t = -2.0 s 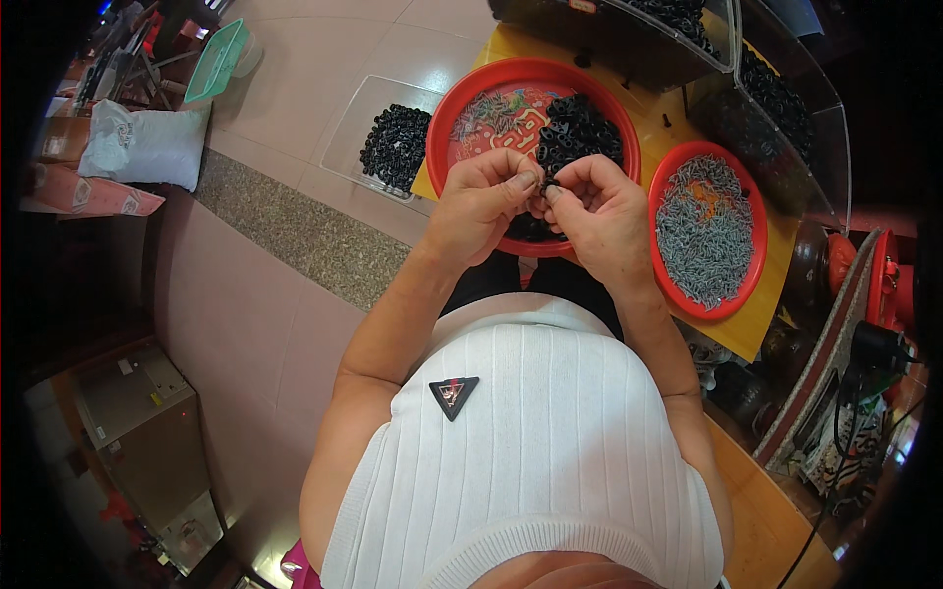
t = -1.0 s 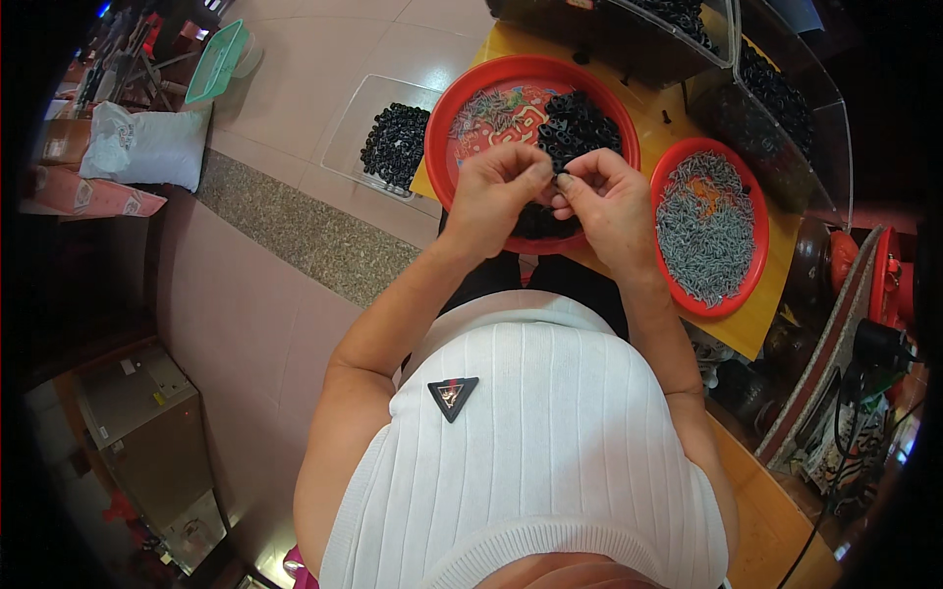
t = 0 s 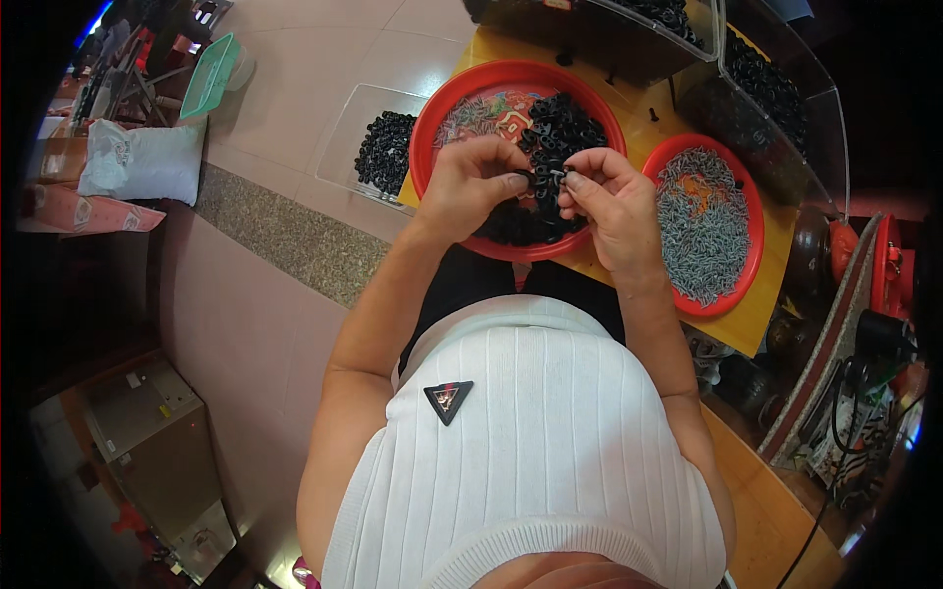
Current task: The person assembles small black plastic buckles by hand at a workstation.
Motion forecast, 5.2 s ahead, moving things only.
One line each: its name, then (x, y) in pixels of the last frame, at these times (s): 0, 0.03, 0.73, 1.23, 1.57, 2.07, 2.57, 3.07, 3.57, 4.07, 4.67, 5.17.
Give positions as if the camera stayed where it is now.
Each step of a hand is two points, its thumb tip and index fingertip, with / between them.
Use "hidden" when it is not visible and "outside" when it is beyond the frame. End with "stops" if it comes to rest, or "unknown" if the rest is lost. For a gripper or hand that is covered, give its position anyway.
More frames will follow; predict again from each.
small black plastic buckle insert: (566, 172) (561, 171) (538, 180) (540, 190) (540, 190) (541, 190) (538, 189) (535, 188) (532, 187) (531, 182) (531, 180) (525, 191)
left hand: (523, 183)/(524, 168) (525, 188)/(526, 173) (509, 190)/(512, 171) (507, 196)/(512, 163) (511, 198)/(516, 166) (514, 198)/(520, 169) (519, 201)/(525, 173) (519, 198)/(524, 172) (517, 195)/(523, 172) (528, 187)/(533, 169) (522, 192)/(524, 162) (537, 210)/(524, 183)
right hand: (569, 175)/(564, 167) (567, 172)/(561, 164) (543, 179)/(538, 176) (542, 191)/(541, 192) stops

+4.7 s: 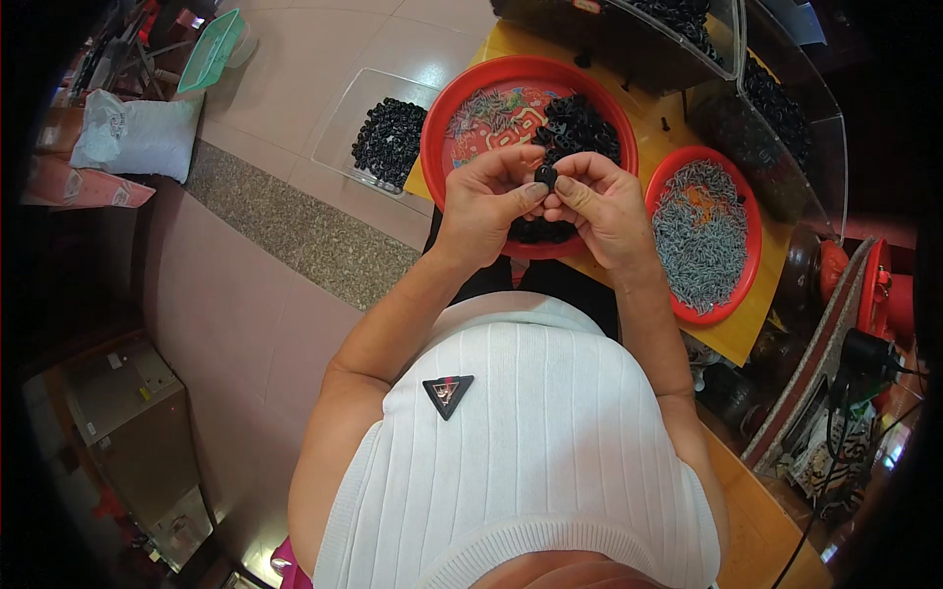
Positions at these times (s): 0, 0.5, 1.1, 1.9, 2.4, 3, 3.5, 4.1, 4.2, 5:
small black plastic buckle insert: hidden hidden hidden hidden hidden (558, 147) (566, 151) (550, 179) (551, 180) hidden
small metal spring: hidden hidden hidden hidden hidden hidden hidden (496, 104) (492, 102) (512, 134)
left hand: (540, 188)/(543, 158) (553, 207)/(541, 179) (556, 210)/(543, 181) (487, 170)/(480, 154) (480, 148)/(484, 135) (522, 127)/(523, 115) (512, 125)/(520, 112) (490, 105)/(498, 96) (491, 108)/(496, 99) (505, 139)/(508, 129)
right hand: (564, 176)/(555, 167) (559, 179)/(552, 178) (562, 180)/(555, 181) (572, 155)/(565, 145) (554, 163)/(548, 153) (565, 161)/(566, 151) (574, 153)/(572, 142) (555, 179)/(549, 172) (556, 183)/(549, 176) (522, 144)/(514, 149)

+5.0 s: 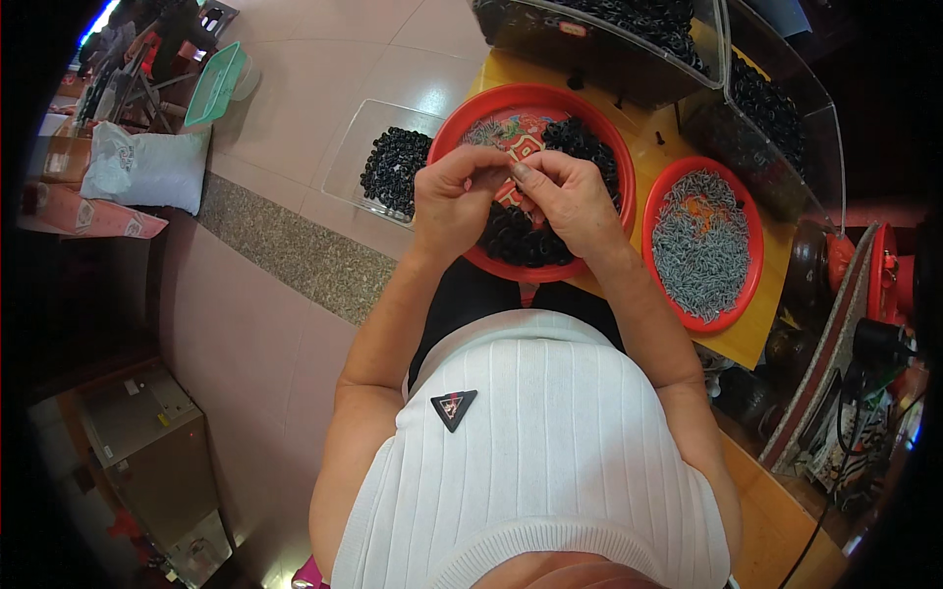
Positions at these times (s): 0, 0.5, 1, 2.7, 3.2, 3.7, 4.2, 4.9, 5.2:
small black plastic buckle insert: hidden hidden hidden (543, 211) (552, 199) (585, 199) (583, 207) (558, 214) (555, 213)
small metal spring: (510, 165) (496, 173) (492, 167) (539, 208) (547, 198) hidden hidden hidden hidden
black oval plastic buckle shell: hidden hidden hidden hidden hidden hidden (534, 167) (539, 213) (534, 211)
left hand: (504, 170)/(505, 160) (497, 181)/(496, 167) (486, 173)/(486, 163) (535, 206)/(535, 216) (541, 193)/(549, 200) (526, 153)/(531, 143) (532, 179)/(529, 165) (537, 222)/(540, 201) (536, 222)/(538, 200)
right hand: (520, 173)/(513, 178) (509, 180)/(506, 183) (507, 167)/(506, 171) (547, 213)/(547, 212) (556, 200)/(555, 199) (584, 200)/(583, 194) (585, 209)/(582, 206) (565, 215)/(558, 211) (563, 212)/(558, 209)

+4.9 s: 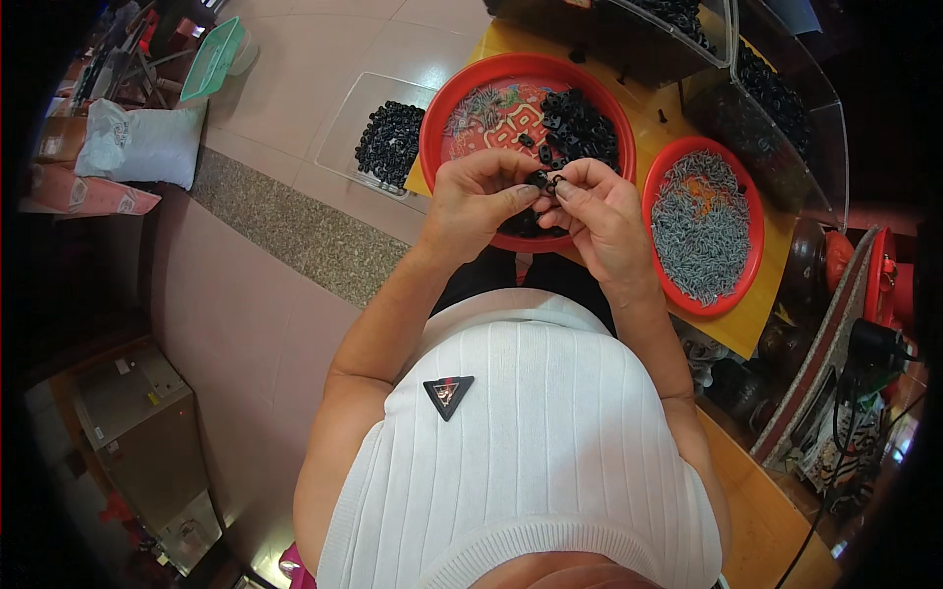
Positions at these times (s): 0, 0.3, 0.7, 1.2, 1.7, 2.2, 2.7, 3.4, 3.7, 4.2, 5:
left hand: (534, 189)/(538, 168) (533, 189)/(536, 166) (524, 186)/(519, 170) (528, 193)/(533, 163) (521, 198)/(524, 162) (530, 204)/(533, 168) (534, 205)/(539, 171) stops

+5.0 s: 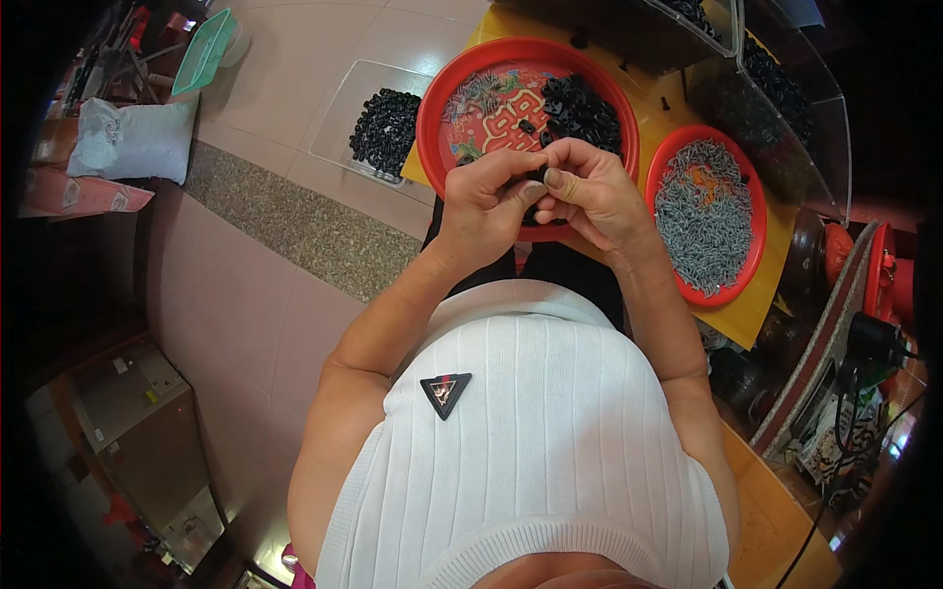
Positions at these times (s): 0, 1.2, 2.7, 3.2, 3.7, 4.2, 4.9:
small black plastic buckle insert: hidden hidden (534, 148) (530, 163) (531, 164) (542, 168) (611, 158)
small metal spring: hidden hidden (501, 131) (517, 155) (524, 159) (537, 166) hidden
left hand: (537, 182)/(544, 162) (475, 151)/(471, 132) (491, 133)/(495, 124) (506, 151)/(513, 151) (511, 157)/(518, 155) (530, 164)/(534, 163) (506, 137)/(505, 125)
right hand: (552, 169)/(545, 163) (538, 126)/(537, 118) (538, 145)/(536, 143) (535, 163)/(532, 161) (536, 164)/(532, 164) (544, 170)/(546, 170) (615, 159)/(612, 157)

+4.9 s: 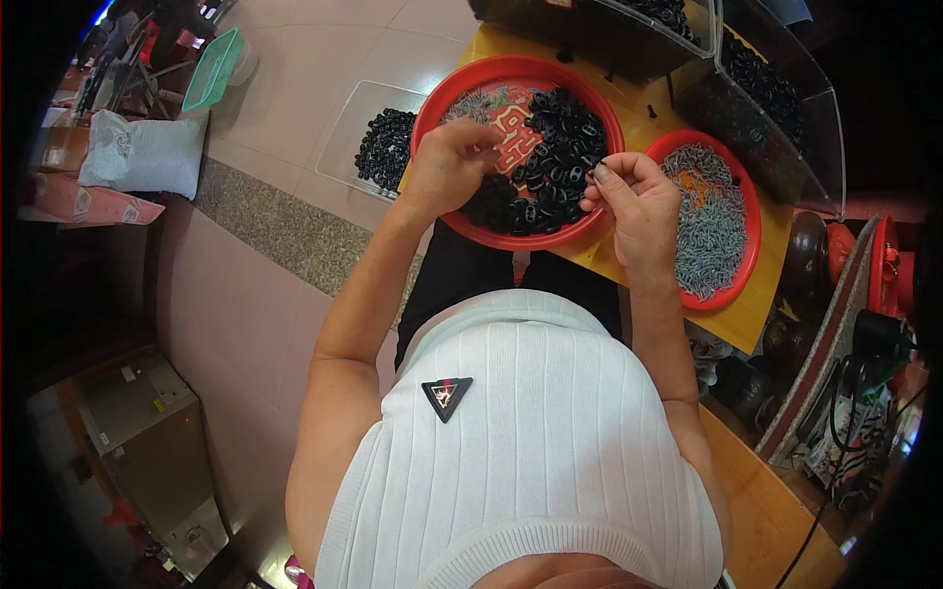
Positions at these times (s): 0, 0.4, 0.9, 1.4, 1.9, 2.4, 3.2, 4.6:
small black plastic buckle insert: (597, 166) (582, 175) (564, 180) (546, 187) (546, 186) (544, 190) (543, 182) (546, 198)
black oval plastic buckle shell: hidden hidden (521, 174) (508, 187) (510, 189) (510, 185) (525, 197) (519, 199)
left hand: (498, 151)/(497, 139) (513, 185)/(516, 169) (523, 182)/(525, 166) (509, 204)/(515, 169) (507, 200)/(515, 171) (497, 199)/(519, 164) (524, 209)/(528, 178) (523, 215)/(524, 181)
right hand: (601, 167)/(598, 165) (587, 175)/(585, 171) (569, 181)/(562, 183) (549, 186)/(546, 190) (555, 185)/(550, 188) (547, 192)/(546, 193) (554, 179)/(550, 178) (547, 201)/(550, 201)

